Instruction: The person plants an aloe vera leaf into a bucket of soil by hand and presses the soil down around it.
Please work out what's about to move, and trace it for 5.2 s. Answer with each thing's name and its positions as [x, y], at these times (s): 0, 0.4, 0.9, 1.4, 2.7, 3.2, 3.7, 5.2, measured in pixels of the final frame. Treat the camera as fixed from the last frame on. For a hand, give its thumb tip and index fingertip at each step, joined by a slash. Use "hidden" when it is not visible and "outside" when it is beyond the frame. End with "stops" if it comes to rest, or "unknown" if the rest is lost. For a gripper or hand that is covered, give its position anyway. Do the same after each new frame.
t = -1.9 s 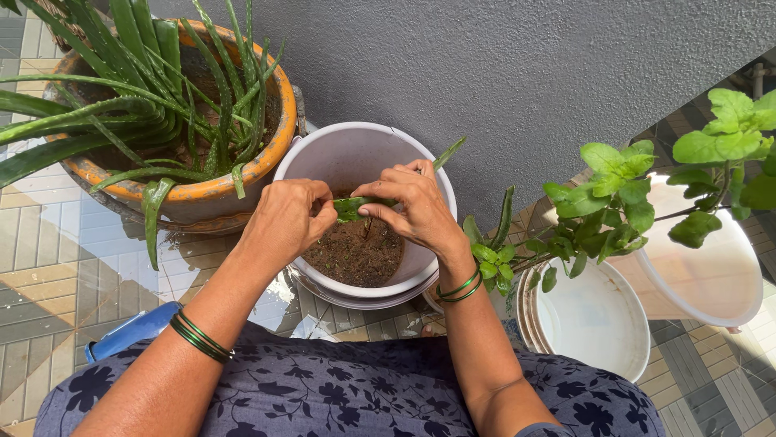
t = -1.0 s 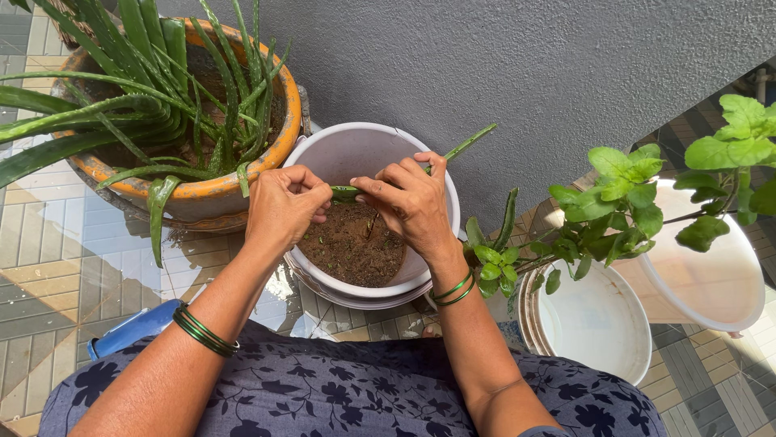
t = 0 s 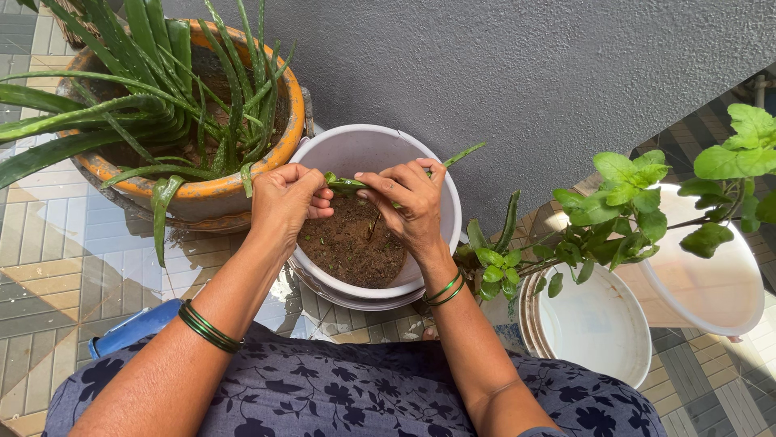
green aloe vera leaf: [400, 177] [414, 164] [413, 170] [415, 178] [408, 187] [406, 189] [398, 187] [402, 166]
left hand: [320, 173]/[322, 186] [316, 176]/[316, 185] [341, 187]/[344, 187] [330, 182]/[337, 183] [325, 180]/[336, 179] [325, 181]/[331, 179] [326, 179]/[332, 178] [337, 193]/[342, 195]
right hand: [359, 193]/[358, 177] [381, 174]/[385, 161] [373, 181]/[369, 170] [367, 185]/[357, 179] [362, 192]/[348, 183] [358, 194]/[347, 186] [357, 192]/[355, 180] [397, 163]/[394, 154]

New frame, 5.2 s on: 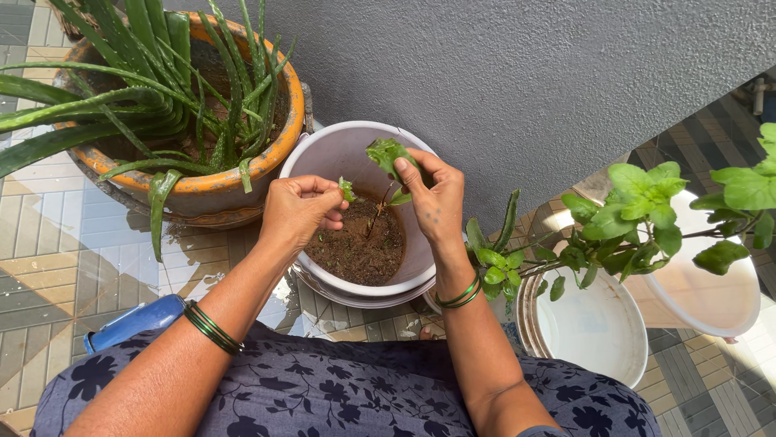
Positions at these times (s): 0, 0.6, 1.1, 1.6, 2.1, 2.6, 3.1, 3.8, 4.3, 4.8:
green aloe vera leaf: [403, 164] [390, 182] [398, 179] [381, 183] [383, 187] [396, 183] [396, 177] [401, 168] [416, 161] [407, 167]
left hand: [337, 190]/[341, 192] [338, 192]/[337, 186] [331, 178]/[338, 181] [330, 178]/[336, 178] [334, 177]/[339, 181] [333, 193]/[337, 191] [331, 182]/[336, 188] [332, 189]/[336, 196] [331, 195]/[329, 199] [212, 134]/[213, 128]
right hand: [397, 160]/[394, 152] [374, 177]/[374, 167] [357, 187]/[353, 171] [356, 184]/[356, 170] [364, 187]/[361, 177] [359, 198]/[354, 187] [360, 192]/[358, 179] [396, 162]/[393, 145] [405, 172]/[410, 129] [389, 181]/[400, 135]

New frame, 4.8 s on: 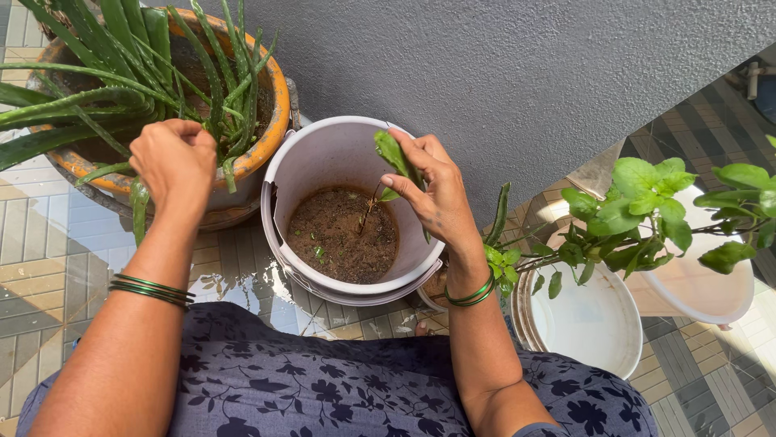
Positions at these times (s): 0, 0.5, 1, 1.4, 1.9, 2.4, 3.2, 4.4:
green aloe vera leaf: [400, 164] [388, 168] [369, 182] [353, 186] [351, 181] [344, 187] [346, 183] [345, 193]
left hand: [200, 133]/[200, 127] [308, 162]/[312, 157] [347, 189]/[345, 175] [327, 177]/[326, 165] [318, 174]/[324, 165] [306, 175]/[313, 170] [315, 171]/[320, 163] [312, 170]/[316, 165]
right hand: [381, 179]/[391, 131] [370, 186]/[383, 137] [373, 190]/[364, 157] [344, 198]/[352, 153] [337, 192]/[352, 152] [327, 197]/[342, 151] [329, 197]/[339, 152] [330, 193]/[326, 159]

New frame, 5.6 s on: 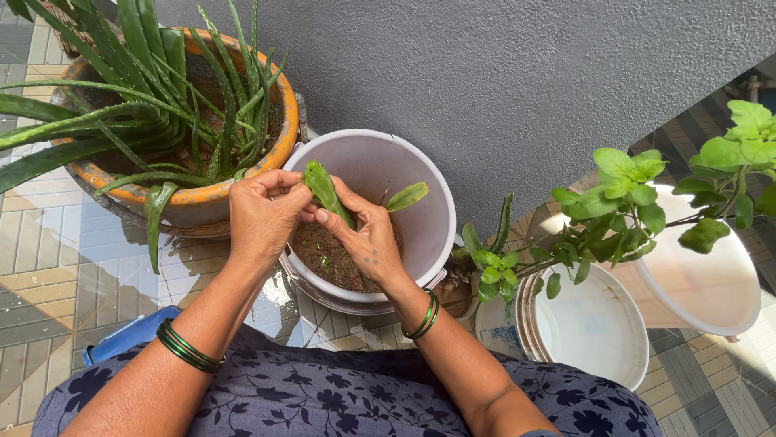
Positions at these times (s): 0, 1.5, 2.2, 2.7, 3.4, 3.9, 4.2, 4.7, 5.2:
green aloe vera leaf: [337, 206] [334, 212] [354, 227] [342, 227] [356, 232] [355, 237] [359, 241] [363, 243] [353, 234]
right hand: [318, 216]/[325, 176] [323, 212]/[322, 178] [352, 189]/[321, 199] [334, 203]/[309, 198] [339, 199]/[322, 191] [347, 193]/[324, 196] [353, 188]/[329, 202] [354, 186]/[332, 207] [339, 203]/[331, 205]

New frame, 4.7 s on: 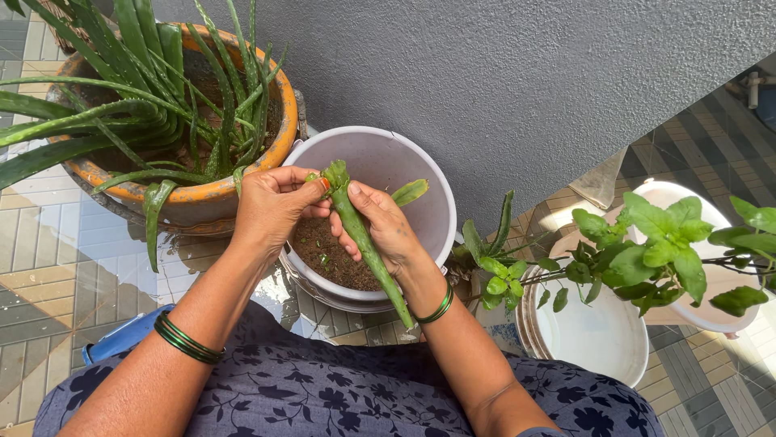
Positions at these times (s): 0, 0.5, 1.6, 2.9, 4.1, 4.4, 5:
green aloe vera leaf: [364, 239] [354, 231] [357, 231] [466, 175] [407, 170] [417, 172] [427, 192]
left hand: [321, 180]/[324, 181] [311, 172]/[314, 174] [316, 175]/[319, 179] [283, 153]/[285, 160] [348, 208]/[342, 184] [328, 160]/[330, 144] [354, 198]/[358, 182]
right hand: [355, 182]/[333, 203] [340, 199]/[332, 201] [343, 199]/[330, 206] [461, 145]/[453, 143] [397, 174]/[395, 149] [397, 181]/[398, 149] [394, 202]/[387, 181]

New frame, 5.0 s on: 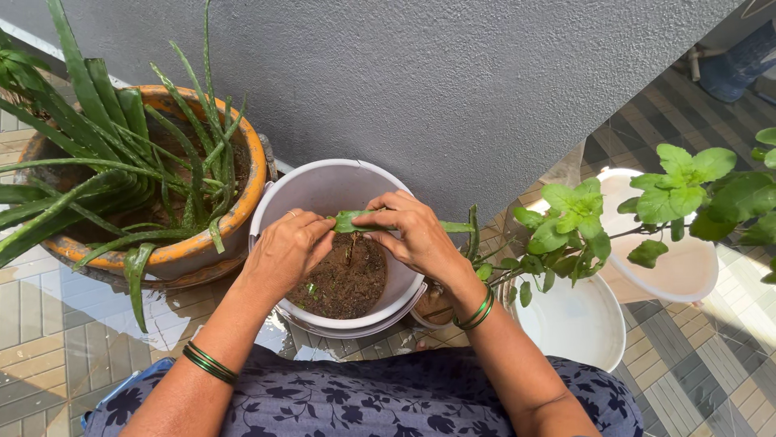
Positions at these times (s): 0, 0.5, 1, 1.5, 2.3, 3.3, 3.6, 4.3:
green aloe vera leaf: [394, 223] [392, 226] [384, 230] [377, 229] [375, 231] [372, 231] [376, 228] [379, 216]
left hand: [328, 237]/[330, 222] [332, 241]/[340, 209] [324, 240]/[334, 219] [321, 246]/[326, 220] [316, 234]/[319, 229] [321, 237]/[317, 227] [321, 230]/[321, 218] [302, 211]/[314, 209]
right hand: [365, 238]/[355, 220] [363, 241]/[352, 225] [356, 246]/[345, 231] [357, 246]/[345, 231] [355, 246]/[341, 232] [353, 247]/[337, 233] [356, 243]/[343, 228] [367, 219]/[361, 196]

